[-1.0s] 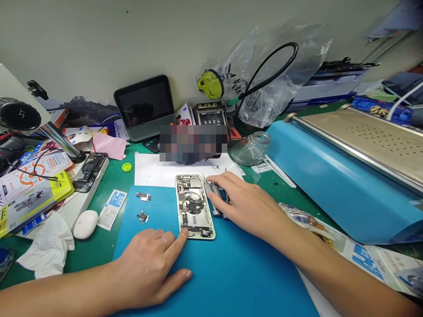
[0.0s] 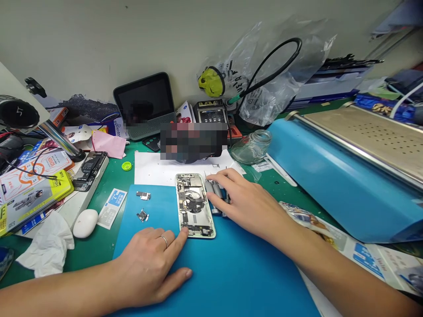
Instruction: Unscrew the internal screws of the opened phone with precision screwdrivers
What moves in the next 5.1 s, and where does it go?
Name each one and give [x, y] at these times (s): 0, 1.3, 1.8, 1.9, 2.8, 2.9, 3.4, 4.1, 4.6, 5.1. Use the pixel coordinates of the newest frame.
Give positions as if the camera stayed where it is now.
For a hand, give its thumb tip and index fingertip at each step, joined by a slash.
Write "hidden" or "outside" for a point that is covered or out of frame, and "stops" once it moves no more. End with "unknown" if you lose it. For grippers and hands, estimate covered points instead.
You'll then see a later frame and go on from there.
gray precision screwdriver: [218, 192] [222, 193] [223, 192] [224, 192] [223, 196] [228, 191] [231, 186] [230, 185] [241, 199] [241, 240]
left hand: [192, 270]/[191, 231] [191, 270]/[192, 232] [193, 269]/[192, 231] [192, 270]/[192, 232] [194, 271]/[192, 233] [193, 271]/[192, 233] [193, 270]/[192, 231] [194, 281]/[196, 254] stops
right hand: [209, 189]/[206, 181] [214, 189]/[209, 185] [214, 189]/[213, 187] [216, 189]/[215, 188] [213, 177]/[214, 178] [216, 173]/[216, 175] [218, 168]/[215, 167] [224, 185]/[212, 166] [232, 203]/[210, 179] [209, 230]/[190, 223]

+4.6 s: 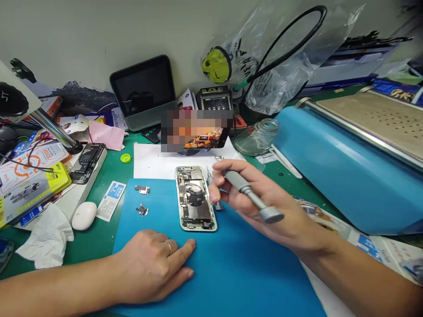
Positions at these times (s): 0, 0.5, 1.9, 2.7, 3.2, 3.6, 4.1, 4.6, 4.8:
gray precision screwdriver: [246, 190] [244, 232] [205, 231] [198, 228] [198, 228] [200, 225] [219, 216] [214, 218] [214, 218]
left hand: [193, 272]/[195, 246] [194, 271]/[196, 245] [193, 273]/[192, 254] [194, 272]/[194, 250] [195, 271]/[194, 250] [194, 272]/[195, 249] [185, 241]/[190, 222] [184, 238]/[190, 235] [184, 239]/[190, 238]
right hand: [236, 194]/[212, 169] [210, 222]/[190, 215] [198, 233]/[186, 222] [195, 232]/[186, 226] [195, 232]/[185, 223] [197, 229]/[187, 220] [211, 222]/[213, 200] [209, 224]/[209, 204] [209, 224]/[209, 204]

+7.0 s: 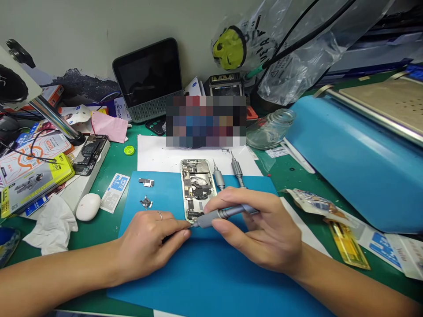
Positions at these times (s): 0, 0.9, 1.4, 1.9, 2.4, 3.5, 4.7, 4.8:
gray precision screwdriver: [221, 213] [217, 214] [211, 214] [217, 208] [212, 208] [208, 204] [201, 215] [201, 214]
left hand: [190, 232]/[195, 232] [190, 232]/[189, 241] [192, 236]/[191, 240] [191, 235]/[195, 232] [193, 245]/[193, 215] [186, 236]/[193, 218] stops
right hand: [214, 220]/[218, 196] [208, 225]/[215, 193] [208, 223]/[211, 187] [213, 217]/[222, 180] [208, 214]/[207, 191] [205, 210]/[198, 187] [208, 218]/[193, 209] [207, 218]/[194, 207]

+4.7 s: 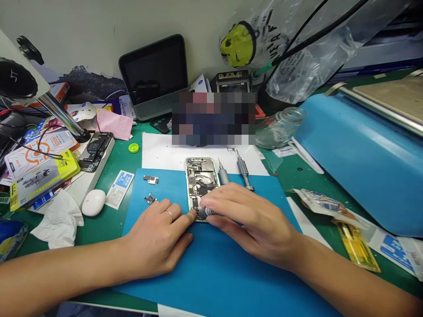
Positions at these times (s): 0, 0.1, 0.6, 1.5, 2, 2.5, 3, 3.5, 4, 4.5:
left hand: [191, 233]/[195, 219] [191, 233]/[197, 218] [192, 233]/[196, 218] [190, 233]/[195, 220] [188, 233]/[195, 222] [189, 233]/[193, 227] [189, 232]/[196, 222] [190, 232]/[194, 223] [189, 233]/[197, 212] [188, 231]/[194, 218]
right hand: [214, 215]/[200, 205] [213, 215]/[201, 203] [212, 218]/[201, 204] [213, 217]/[200, 204] [214, 216]/[202, 201] [211, 217]/[199, 205] [216, 215]/[200, 203] [214, 214]/[202, 200] [214, 218]/[202, 202] [212, 216]/[208, 188]

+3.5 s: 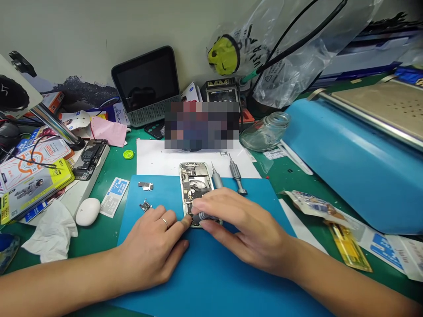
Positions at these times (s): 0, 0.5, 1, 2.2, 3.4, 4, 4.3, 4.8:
gray precision screwdriver: [202, 216] [202, 217] [205, 217] [195, 221] [197, 220] stops
left hand: [185, 240]/[190, 230] [185, 241]/[192, 218] [184, 239]/[189, 225] [183, 240]/[188, 233] [183, 241]/[194, 221] stops
right hand: [206, 221]/[192, 208] [207, 225]/[193, 210] [205, 223]/[197, 196] [205, 222]/[188, 215] [203, 223]/[186, 211] stops

